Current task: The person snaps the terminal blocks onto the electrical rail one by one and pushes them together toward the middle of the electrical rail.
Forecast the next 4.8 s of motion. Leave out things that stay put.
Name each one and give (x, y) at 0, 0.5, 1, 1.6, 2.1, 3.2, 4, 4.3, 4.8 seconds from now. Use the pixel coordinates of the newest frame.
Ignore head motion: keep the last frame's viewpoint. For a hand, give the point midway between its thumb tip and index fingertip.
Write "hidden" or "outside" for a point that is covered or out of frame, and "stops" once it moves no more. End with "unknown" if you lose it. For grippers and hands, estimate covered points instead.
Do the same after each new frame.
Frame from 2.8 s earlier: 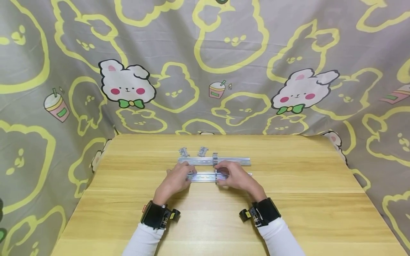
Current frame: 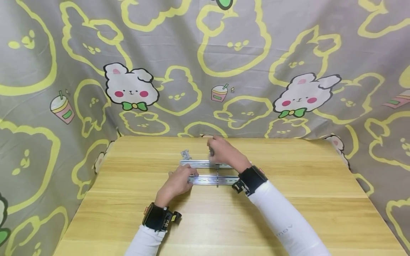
grey terminal block: (212, 151) (232, 167) (248, 177) (256, 179) (255, 179) (233, 180) (220, 179) stops
right hand: (210, 153) (230, 168) (249, 177) (258, 180) (257, 180) (235, 180) (222, 180) (221, 180) (211, 161)

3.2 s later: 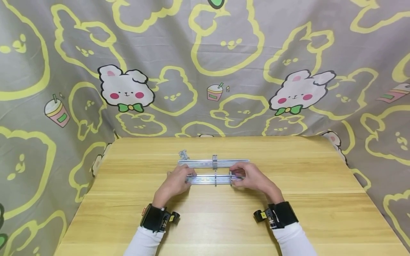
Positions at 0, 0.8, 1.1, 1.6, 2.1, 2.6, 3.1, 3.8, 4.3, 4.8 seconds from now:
grey terminal block: (231, 178) (218, 178) stops
grey terminal block: (184, 155) (184, 155) (184, 155) (184, 155) (184, 155) (182, 155) (181, 155) (184, 150) (186, 147) (209, 147)
right hand: (232, 179) (219, 179) (219, 179) (207, 160) (183, 154) (186, 159) (185, 156) (185, 154) (185, 150) (208, 148)

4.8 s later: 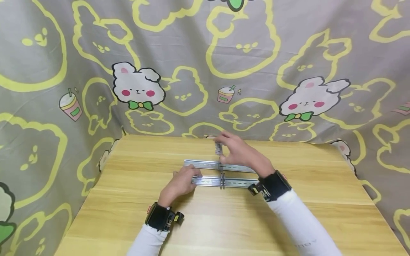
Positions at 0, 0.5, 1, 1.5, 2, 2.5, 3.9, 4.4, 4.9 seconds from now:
grey terminal block: (218, 149) (248, 165) (260, 178) (260, 182) (260, 182) (260, 181) (226, 181) stops
right hand: (217, 150) (248, 167) (261, 178) (261, 183) (261, 183) (261, 184) (228, 183) (225, 182) (246, 187)

